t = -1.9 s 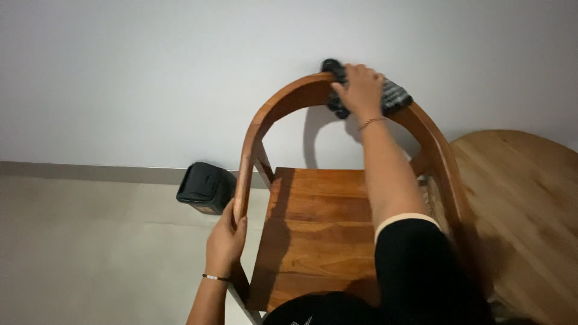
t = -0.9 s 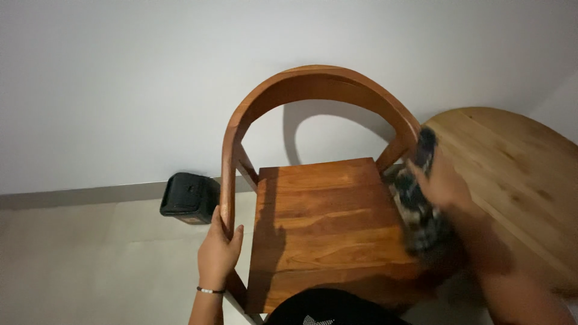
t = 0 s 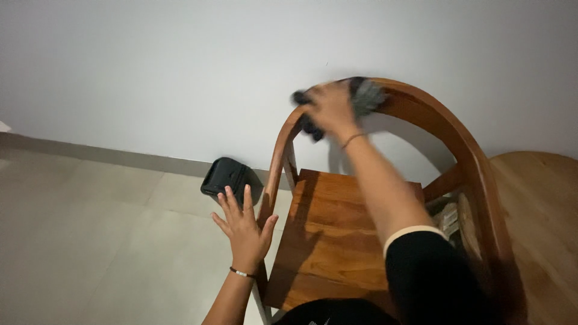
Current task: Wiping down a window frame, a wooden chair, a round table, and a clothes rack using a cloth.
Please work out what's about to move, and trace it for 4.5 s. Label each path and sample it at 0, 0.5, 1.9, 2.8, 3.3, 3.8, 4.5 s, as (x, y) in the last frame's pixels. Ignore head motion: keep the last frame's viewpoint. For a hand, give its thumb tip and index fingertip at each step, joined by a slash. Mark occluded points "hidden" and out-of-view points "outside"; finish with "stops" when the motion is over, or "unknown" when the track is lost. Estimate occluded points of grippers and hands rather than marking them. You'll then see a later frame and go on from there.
black and white plaid cloth: (336, 105) (269, 215) (348, 198) (371, 188) (376, 183) (296, 255) (345, 271)
left hand: (279, 214)/(248, 187) (277, 221)/(246, 190) (273, 219)/(257, 190) (262, 215)/(248, 189) (262, 207)/(249, 183) (266, 199)/(255, 172) (263, 192)/(249, 169)
right hand: (302, 108)/(308, 96) (257, 230)/(259, 226) (323, 205)/(327, 188) (341, 193)/(353, 176) (345, 189)/(354, 173) (285, 286)/(277, 254) (323, 290)/(322, 257)

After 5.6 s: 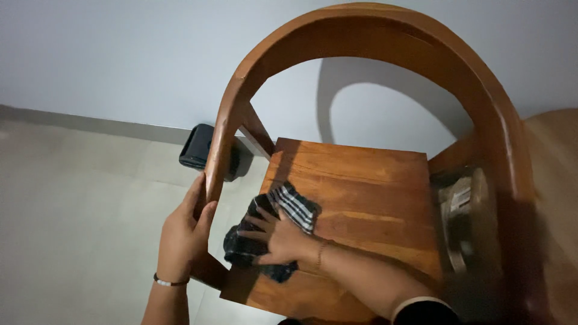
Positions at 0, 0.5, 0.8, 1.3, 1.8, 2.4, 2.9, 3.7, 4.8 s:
black and white plaid cloth: (269, 231) (345, 176) (286, 264) (235, 176) (322, 73) (479, 230) (449, 122) (243, 171) (268, 120)
left hand: (212, 209)/(202, 176) (214, 219)/(203, 189) (217, 221)/(206, 191) (227, 219)/(215, 203) (232, 228)/(219, 205) (213, 235)/(203, 213) (227, 234)/(217, 213) (233, 229)/(177, 197) (267, 122)/(255, 104)
right hand: (252, 256)/(240, 228) (311, 187)/(326, 166) (283, 281)/(279, 269) (238, 190)/(232, 177) (295, 74)/(305, 60) (465, 232)/(492, 187) (452, 139)/(459, 95) (226, 197)/(219, 183) outside/(476, 294)

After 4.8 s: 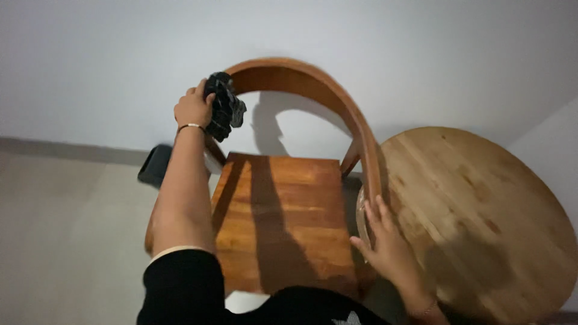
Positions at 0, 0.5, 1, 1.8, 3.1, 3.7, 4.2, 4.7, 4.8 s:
black and white plaid cloth: (222, 106) (309, 99) (360, 206) (291, 203) (284, 189) (300, 241) (233, 209) (257, 204) (238, 198)
left hand: (221, 106)/(212, 92) (320, 82)/(318, 75) (392, 208)/(389, 202) (280, 200)/(275, 183) (300, 202)/(296, 184) (310, 269)/(313, 240) (258, 224)/(248, 202) (277, 223)/(273, 200) (262, 210)/(253, 190)
right hand: (360, 258)/(364, 222) (358, 245)/(365, 213) (355, 248)/(393, 222) (357, 250)/(390, 230) (353, 248)/(364, 227) (350, 246)/(361, 222) stops

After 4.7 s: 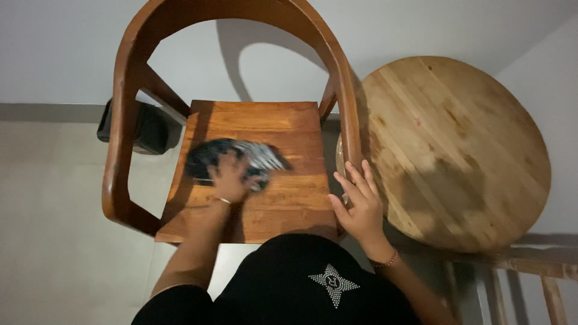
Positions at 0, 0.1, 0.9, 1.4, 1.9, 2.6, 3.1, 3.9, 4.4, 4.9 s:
black and white plaid cloth: (235, 163) (213, 158) (283, 176) (261, 118) (290, 150) (243, 135) (305, 184) (289, 201) (205, 169) (303, 188)
left hand: (258, 181)/(251, 158) (242, 169)/(229, 149) (304, 187)/(286, 157) (274, 143)/(276, 120) (307, 156)/(297, 132) (260, 132)/(245, 116) (315, 190)/(314, 167) (298, 213)/(296, 184) (224, 165)/(208, 149) (313, 198)/(314, 171)
right hand: (329, 193)/(334, 173) (329, 194)/(335, 174) (331, 194)/(334, 178) (333, 197)/(334, 183) (332, 200)/(333, 184) (337, 201)/(337, 186) (334, 198)/(335, 183) (330, 199)/(333, 185) (330, 195)/(333, 181) (329, 191)/(330, 178)

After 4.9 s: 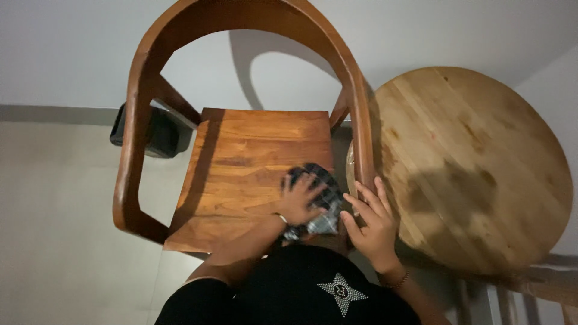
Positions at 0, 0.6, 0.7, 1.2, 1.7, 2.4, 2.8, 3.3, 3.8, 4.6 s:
black and white plaid cloth: (312, 200) (293, 144) (304, 144) (246, 152) (298, 204) (456, 161) (403, 142) (523, 141) (518, 107) (543, 166)
left hand: (323, 210)/(322, 183) (307, 147)/(296, 126) (319, 149)/(311, 126) (262, 150)/(247, 133) (284, 188)/(285, 190) (423, 200)/(439, 160) (419, 210)/(427, 176) (418, 197)/(418, 163) (432, 190)/(429, 156) (432, 196)/(431, 162)
right hand: (342, 209)/(343, 195) (342, 208)/(343, 193) (341, 207)/(342, 193) (341, 207)/(341, 192) (324, 223)/(337, 187) (465, 182)/(509, 163) (387, 150)/(397, 128) (487, 126)/(499, 131) (490, 96)/(510, 88) (510, 148)/(533, 147)

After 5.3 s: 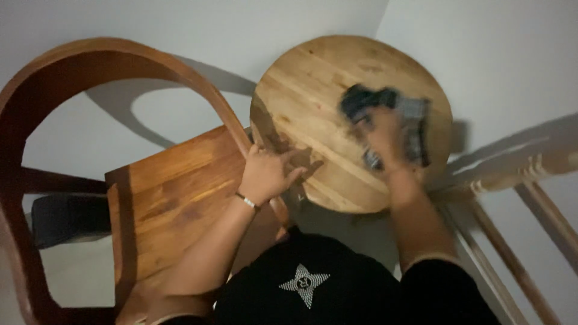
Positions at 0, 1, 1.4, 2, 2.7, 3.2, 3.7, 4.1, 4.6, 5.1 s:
black and white plaid cloth: (387, 125) (303, 109) (348, 76) (331, 151) (329, 150) (412, 119) (323, 136) (400, 113) (309, 129) (286, 148)
left hand: (301, 169)/(292, 156) (299, 174)/(293, 156) (303, 167)/(292, 148) (306, 162)/(300, 148) (301, 166)/(296, 151) (297, 166)/(291, 153) (298, 169)/(293, 153) (296, 168)/(290, 154) (296, 169)/(292, 152) (297, 176)/(287, 129)
right hand: (354, 125)/(362, 113) (278, 117)/(282, 101) (317, 76)/(331, 60) (306, 155)/(308, 134) (302, 153)/(307, 137) (378, 107)/(398, 98) (298, 142)/(296, 128) (367, 102)/(387, 94) (288, 135)/(288, 127) (306, 149)/(285, 147)

